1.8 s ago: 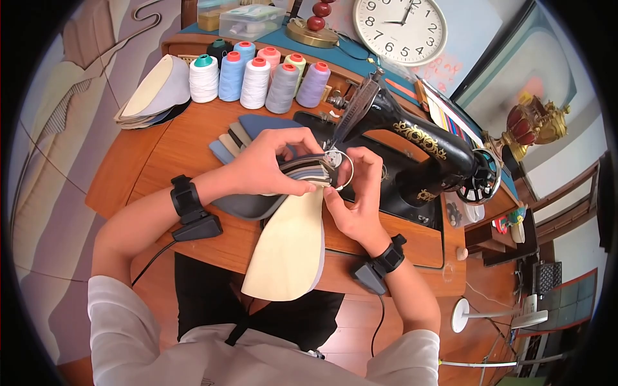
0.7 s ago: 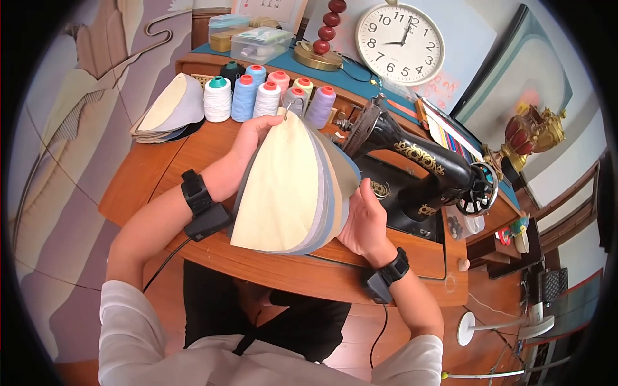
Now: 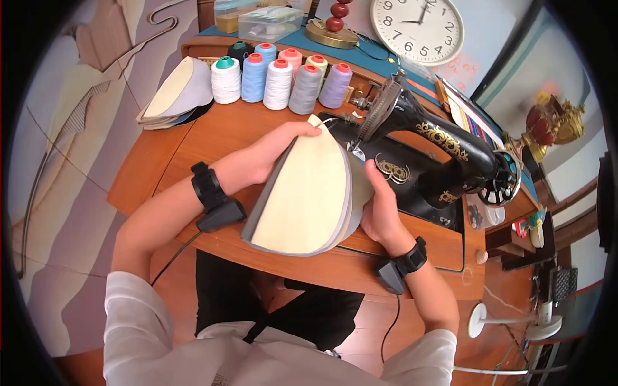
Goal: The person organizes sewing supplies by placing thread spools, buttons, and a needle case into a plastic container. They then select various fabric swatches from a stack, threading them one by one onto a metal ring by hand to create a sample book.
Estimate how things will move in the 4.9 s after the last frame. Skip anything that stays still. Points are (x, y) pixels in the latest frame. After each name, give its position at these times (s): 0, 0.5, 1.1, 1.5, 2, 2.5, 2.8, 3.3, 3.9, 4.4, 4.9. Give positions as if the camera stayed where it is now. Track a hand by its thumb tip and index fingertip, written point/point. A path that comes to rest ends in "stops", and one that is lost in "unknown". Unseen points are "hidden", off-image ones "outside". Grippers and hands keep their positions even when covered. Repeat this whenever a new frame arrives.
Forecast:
ring-bound bundle of fabric swatches: (304, 193) (315, 197) (315, 197) (312, 198) (316, 200) (205, 160) (205, 169) (212, 155) stops
cream and lavender fabric swatches: (179, 90) (179, 90) (179, 90) (179, 90) (179, 90) (179, 90) (179, 90) (179, 90) (188, 87) (185, 86) (342, 151)
metal binder ring: hidden hidden hidden hidden hidden hidden hidden hidden (382, 169) (381, 165) (391, 152)
left hand: (320, 132)/(330, 144) (324, 142)/(326, 132) (319, 140)/(321, 130) (324, 140)/(326, 135) (320, 161)/(317, 162) (208, 118)/(215, 126) (215, 136)/(215, 127) (173, 87)/(159, 85) (183, 91)/(160, 90) (184, 76)/(167, 77) (309, 145)/(323, 130)
right hand: (371, 158)/(338, 156) (362, 165)/(346, 154) (337, 187)/(344, 150) (338, 183)/(348, 149) (342, 188)/(345, 151) (349, 183)/(339, 155) (350, 186)/(335, 159) (349, 187)/(331, 167) (381, 174)/(385, 172) (388, 171)/(388, 170) (396, 157)/(399, 157)

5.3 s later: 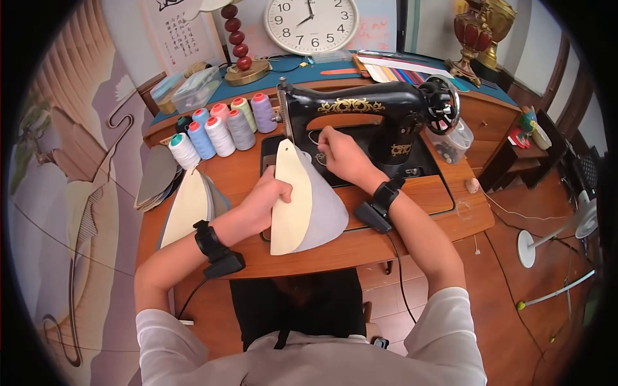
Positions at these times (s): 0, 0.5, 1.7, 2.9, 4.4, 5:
cream and lavender fabric swatches: (305, 205) (300, 206) (292, 220) (291, 221) (295, 222) (300, 223)
metal binder ring: (316, 138) (303, 156) (282, 178) (280, 178) (283, 174) (287, 174)
left hand: (291, 193)/(298, 173) (291, 176)/(298, 181) (274, 175)/(279, 155) (269, 170)/(284, 157) (272, 170)/(277, 167) (277, 172)/(283, 169)
right hand: (324, 145)/(327, 143) (308, 157)/(310, 159) (290, 182)/(291, 183) (288, 188)/(293, 186) (289, 176)/(288, 172) (290, 171)/(288, 167)

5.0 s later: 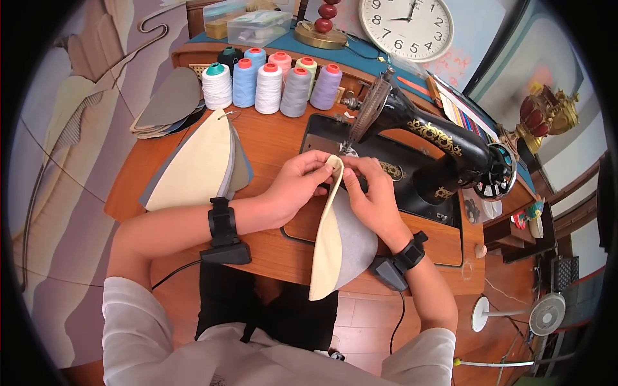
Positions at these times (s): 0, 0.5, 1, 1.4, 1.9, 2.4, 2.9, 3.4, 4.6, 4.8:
metal binder ring: (343, 173) (345, 175) (348, 179) (350, 182) (349, 177) (347, 171) (347, 169) (338, 170) (347, 150) (347, 149)
left hand: (331, 165)/(338, 164) (330, 162)/(335, 162) (331, 164)/(337, 162) (332, 166)/(340, 163) (335, 169)/(340, 158) (336, 166)/(343, 158) (331, 168)/(336, 160) (325, 161)/(331, 160) (339, 176)/(346, 153) (337, 175)/(347, 152)
right hand: (348, 171)/(346, 165) (349, 177)/(343, 175) (352, 178)/(341, 182) (354, 181)/(342, 185) (350, 178)/(345, 180) (345, 176)/(348, 169) (337, 177)/(352, 163) (354, 180)/(351, 164) (356, 170)/(358, 158) (357, 169)/(359, 152)

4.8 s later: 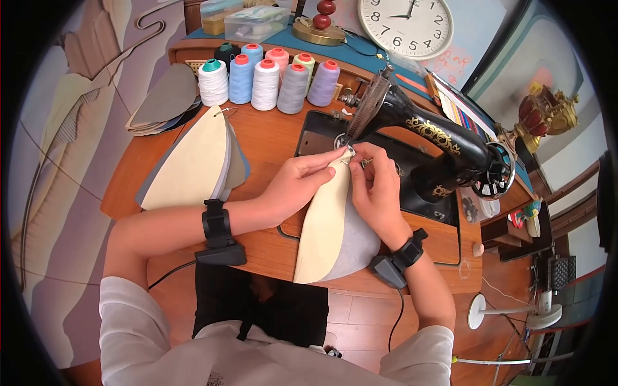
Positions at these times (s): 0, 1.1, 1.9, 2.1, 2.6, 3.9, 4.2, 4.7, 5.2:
left hand: (334, 172)/(344, 150) (335, 176)/(347, 159) (332, 177)/(343, 159) (333, 177)/(345, 161) (332, 178)/(340, 164) (331, 178)/(340, 165) (330, 177)/(341, 164) (332, 177)/(341, 164) (324, 157)/(328, 126)
right hand: (354, 167)/(357, 150) (347, 167)/(349, 161) (346, 169)/(349, 161) (346, 170)/(349, 159) (343, 172)/(346, 160) (344, 171)/(346, 161) (344, 171)/(345, 160) (345, 171)/(346, 161) (350, 171)/(352, 162)

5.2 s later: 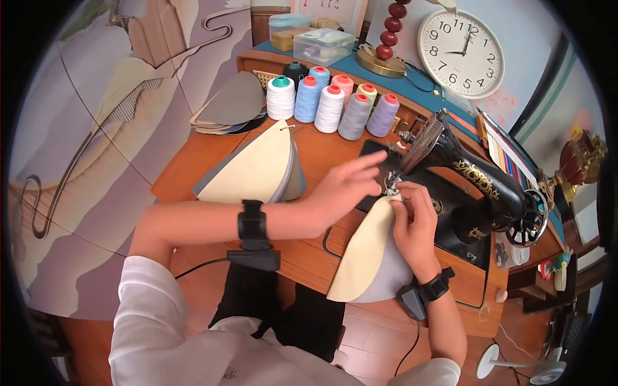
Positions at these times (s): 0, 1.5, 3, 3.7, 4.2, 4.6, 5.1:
cream and lavender fabric swatches: (372, 255) (377, 259) (382, 258) (375, 267) (375, 266) stops
metal binder ring: (392, 188) (395, 189) (400, 189) (379, 203) (380, 201) (386, 196) (394, 199)
gray fabric swatch: (232, 101) (241, 87) (344, 242) (337, 248) (338, 246) (341, 243) (344, 245)
left hand: (378, 187)/(385, 159) (243, 69)/(236, 66) (385, 191)/(399, 186) (370, 183)/(386, 183) (369, 182)/(384, 179) (369, 183)/(379, 182) (375, 187)/(382, 181)
right hand: (398, 203)/(401, 195) (394, 205)/(399, 201) (401, 203)/(405, 197) (385, 215)/(386, 210) (388, 213)/(387, 203) (393, 207)/(394, 198) (397, 208)/(398, 202)

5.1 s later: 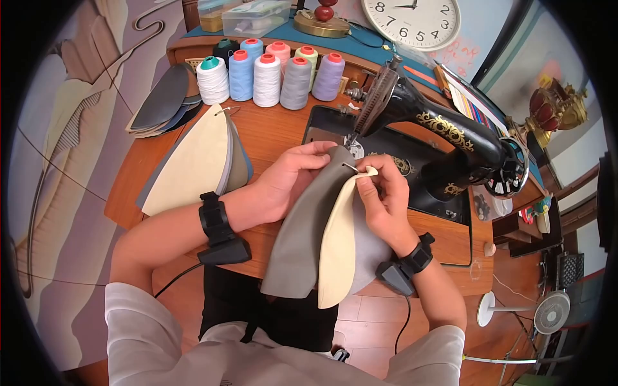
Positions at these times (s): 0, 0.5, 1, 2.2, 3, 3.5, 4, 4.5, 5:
cream and lavender fabric swatches: (348, 242) (349, 245) (348, 245) (353, 231) (352, 232) (357, 234) (346, 234) stops
metal binder ring: (351, 167) (351, 172) (349, 176) (356, 156) (360, 146) (356, 147) (352, 148) (343, 146) (348, 153)
gray fabric swatch: (303, 230) (304, 231) (303, 232) (307, 216) (311, 228) (327, 234) (312, 234) stops
left hand: (326, 156)/(335, 149) (328, 149)/(343, 146) (330, 152)/(347, 154) (335, 160)/(338, 151) (344, 200)/(339, 186) (351, 217)/(359, 199) (341, 174)/(338, 157) (337, 176)/(341, 161) (337, 176)/(339, 159)
right hand: (357, 176)/(358, 169) (357, 177)/(356, 173) (356, 183)/(355, 177) (368, 168)/(366, 161) (372, 165)/(379, 157) (370, 162)/(379, 154) (358, 168)/(358, 157) (360, 171)/(356, 163) (357, 172)/(353, 160)

